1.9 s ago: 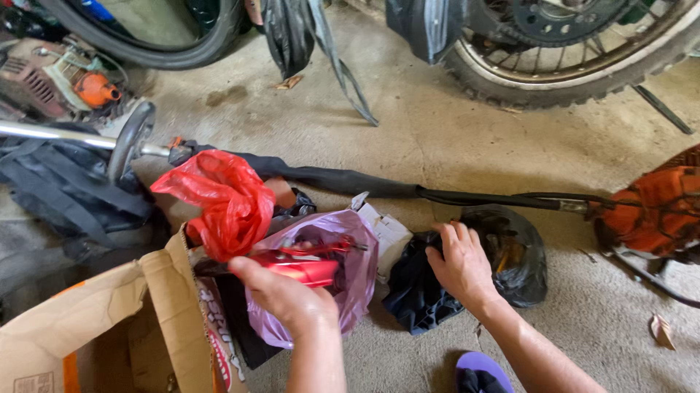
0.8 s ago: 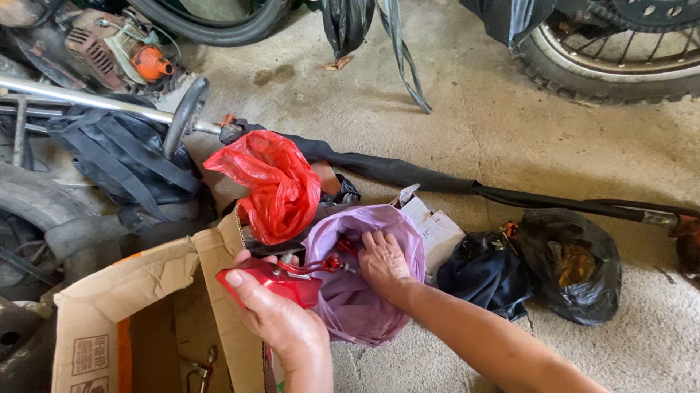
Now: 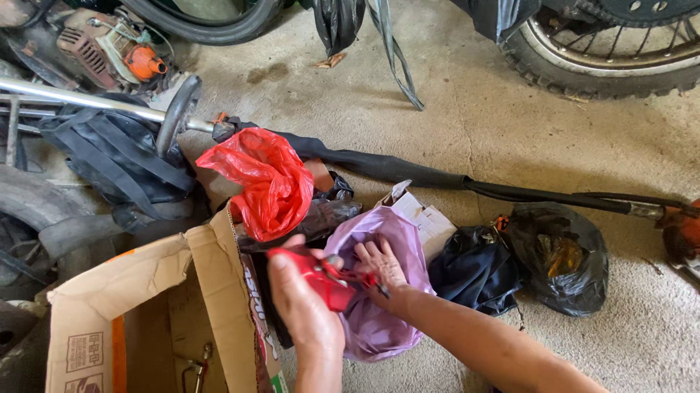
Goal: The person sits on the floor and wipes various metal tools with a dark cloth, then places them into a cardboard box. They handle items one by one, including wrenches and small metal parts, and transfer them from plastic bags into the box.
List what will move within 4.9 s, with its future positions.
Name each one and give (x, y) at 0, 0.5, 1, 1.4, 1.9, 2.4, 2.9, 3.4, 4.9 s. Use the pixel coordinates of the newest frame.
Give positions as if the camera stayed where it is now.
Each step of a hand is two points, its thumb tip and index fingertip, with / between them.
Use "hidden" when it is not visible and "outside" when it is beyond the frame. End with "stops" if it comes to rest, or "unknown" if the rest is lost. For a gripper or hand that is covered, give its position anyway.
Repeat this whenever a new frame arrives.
red motorcycle mirror: (317, 277) (306, 285) (309, 278) (319, 272) (344, 265) (393, 263) (402, 262) (395, 290) (350, 250)
red motorcycle mirror: (374, 265) (387, 278) (391, 293) stops
dark cloth: (476, 271) (476, 271) (476, 271) (457, 284) (462, 284) (466, 300) (452, 276) (479, 278) (471, 290)
purple plastic bag: (377, 284) (407, 313) (407, 313) (407, 313) (407, 313) (407, 313) (407, 313) (407, 313) (373, 271)
left hand: (275, 258)/(297, 241) (256, 261)/(285, 249) (254, 254)/(285, 240) (259, 251)/(294, 235) (274, 246)/(306, 226) (343, 249)/(356, 220) (343, 253)/(358, 223) (344, 242)/(376, 245) (358, 236)/(320, 236)
right hand: (362, 280)/(362, 275) (394, 277)/(392, 282) (386, 274)/(387, 280) (466, 264)/(460, 245) (472, 268)/(474, 260) (476, 235)/(467, 241) (452, 238)/(461, 224) (493, 237)/(479, 249) (407, 250)/(403, 237)

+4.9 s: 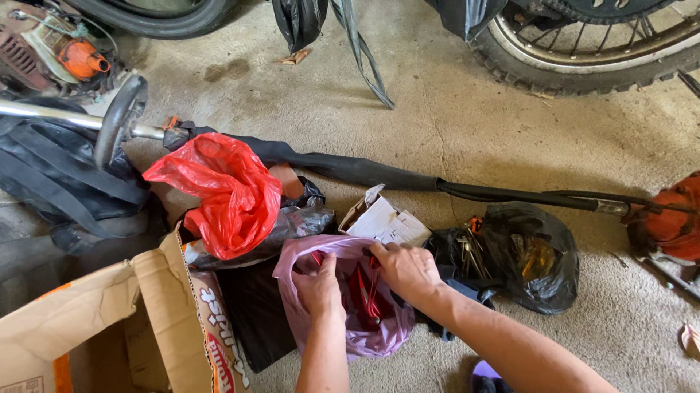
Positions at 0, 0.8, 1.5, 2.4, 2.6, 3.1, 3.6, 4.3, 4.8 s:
red motorcycle mirror: (324, 265) (330, 241) stops
red motorcycle mirror: (366, 293) (366, 293) (364, 254) (364, 270) (370, 310) (367, 334) (411, 276) (428, 339) (421, 349)
dark cloth: (451, 303) (432, 294) (445, 273) (471, 287) (479, 285) (499, 309) (469, 295) (471, 294) (482, 264)
purple plastic bag: (348, 295) (332, 264) (338, 271) stops
left hand: (332, 251)/(291, 252) (358, 247)/(344, 243) (370, 258)/(358, 249) (373, 260)/(357, 231) (389, 286)/(391, 259) (406, 309)/(421, 285) (423, 294)/(413, 263) (446, 334)/(454, 322) (454, 320)/(433, 305)
right hand: (384, 263)/(379, 250) (399, 237)/(405, 235) (443, 216)/(438, 218) (488, 237)/(481, 207) (496, 238)/(498, 205) (487, 306)/(456, 275) (457, 263)/(447, 237) (450, 268)/(444, 251) (506, 244)/(488, 199)

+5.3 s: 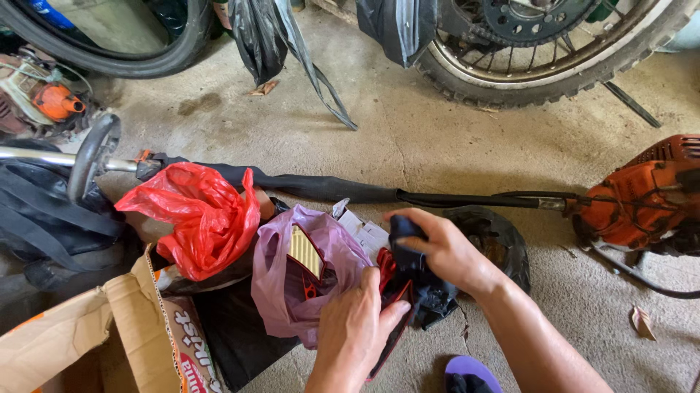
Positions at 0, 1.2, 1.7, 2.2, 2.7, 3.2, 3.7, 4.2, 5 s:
red motorcycle mirror: (394, 319) (383, 334) (393, 340) (387, 340) (395, 332) (398, 340) (393, 297) (399, 343) (311, 274)
dark cloth: (418, 267) (433, 255) (417, 260) (441, 262) (418, 273) (427, 267) (427, 293) (421, 272) (393, 300)
left hand: (402, 308)/(373, 282) (397, 297)/(368, 277) (410, 307)/(379, 278) (407, 299)/(393, 282) (413, 305)/(382, 278) (418, 303)/(397, 288) (400, 309)/(381, 290) (417, 308)/(403, 284) (300, 247)/(272, 234)
right hand: (399, 244)/(389, 216) (436, 233)/(432, 205) (406, 255)/(403, 241) (439, 222)/(442, 188) (402, 250)/(392, 246) (422, 245)/(409, 227) (410, 252)/(403, 259) (406, 248)/(402, 243) (373, 288)/(346, 240)

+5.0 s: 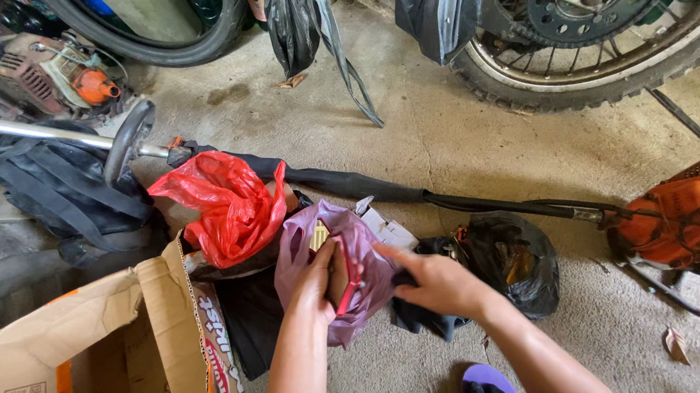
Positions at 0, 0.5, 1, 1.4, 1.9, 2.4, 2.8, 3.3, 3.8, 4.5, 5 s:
red motorcycle mirror: (341, 276) (306, 274) (315, 289) stops
dark cloth: (421, 308) (437, 300) (418, 305) (407, 314) (403, 301) (408, 300) (326, 320) outside outside outside outside
purple plastic bag: (334, 273) (323, 275) (327, 278) (326, 285) (313, 260) (295, 277) stops
silver mirror bracket: hidden hidden hidden hidden hidden hidden hidden outside (168, 380) (134, 345) (108, 320)
left hand: (327, 247)/(299, 232) (304, 266)/(279, 267) (295, 249)/(267, 241) (284, 253)/(280, 258) (250, 206)/(252, 194) (236, 214)/(197, 200) (123, 242)/(110, 228) (102, 353)/(108, 348) (190, 379)/(186, 390) (154, 359)/(159, 355) (122, 352)/(135, 336)
right hand: (400, 294)/(374, 242) (380, 306)/(375, 293) (378, 294)/(365, 268) (363, 283)/(357, 262) (375, 274)/(365, 244) (382, 264)/(371, 234) (278, 281)/(259, 261) outside/(207, 376) outside outside (249, 392)/(241, 367)

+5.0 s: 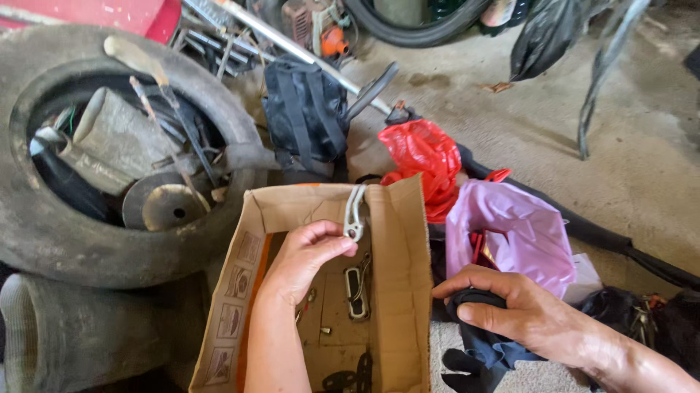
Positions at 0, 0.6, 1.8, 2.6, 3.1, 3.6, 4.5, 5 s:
dark cloth: (483, 344) (522, 312) (518, 331) (556, 324) (578, 336) (575, 381) (530, 373) (418, 380)
purple plastic bag: (509, 238) (509, 238) (509, 238) (509, 238) (509, 238) (472, 278) (475, 270) (475, 270)
silver mirror bracket: (354, 213) (456, 217) (505, 246) (513, 266) (538, 316) (457, 264) hidden hidden
left hand: (346, 242)/(350, 236) (439, 246)/(428, 236) (498, 249)/(494, 222) (501, 260)/(510, 247) (529, 296)/(537, 296) (453, 257)/(444, 269) (400, 232)/(397, 239) (338, 271)/(329, 270)
right hand: (462, 317)/(440, 297) (531, 264)/(517, 250) (537, 266)/(518, 267) (598, 268)/(577, 257) (598, 274)/(600, 268) (528, 335)/(516, 320) (483, 357)/(446, 317) (402, 392)/(370, 365)

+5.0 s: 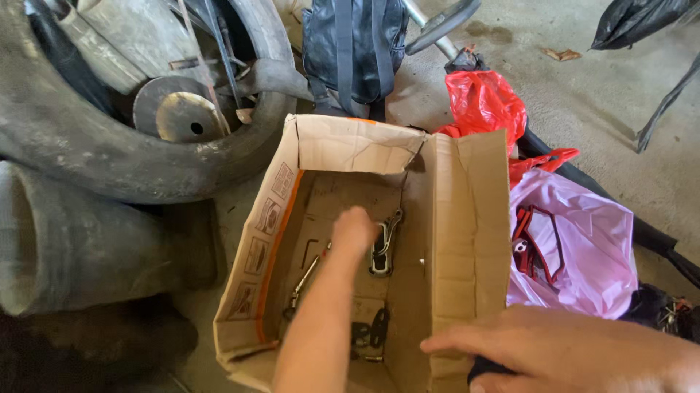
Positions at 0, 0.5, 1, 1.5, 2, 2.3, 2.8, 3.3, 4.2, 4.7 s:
dark cloth: (487, 371) (496, 365) (505, 360) outside outside outside outside (654, 371) outside outside
silver rectangular mirror: (382, 247) (373, 234) (380, 229) (487, 276) outside outside outside (650, 331) (683, 373) outside
left hand: (378, 228)/(365, 225) (373, 242)/(372, 241) (373, 228)/(379, 224) (481, 262)/(498, 260) outside outside (697, 344)/outside (629, 318)/(646, 312) (692, 359)/outside outside
right hand: (487, 389)/(438, 346) (462, 359)/(425, 345) (491, 371)/(454, 337) outside/(618, 346) outside outside outside outside/(651, 389) outside outside

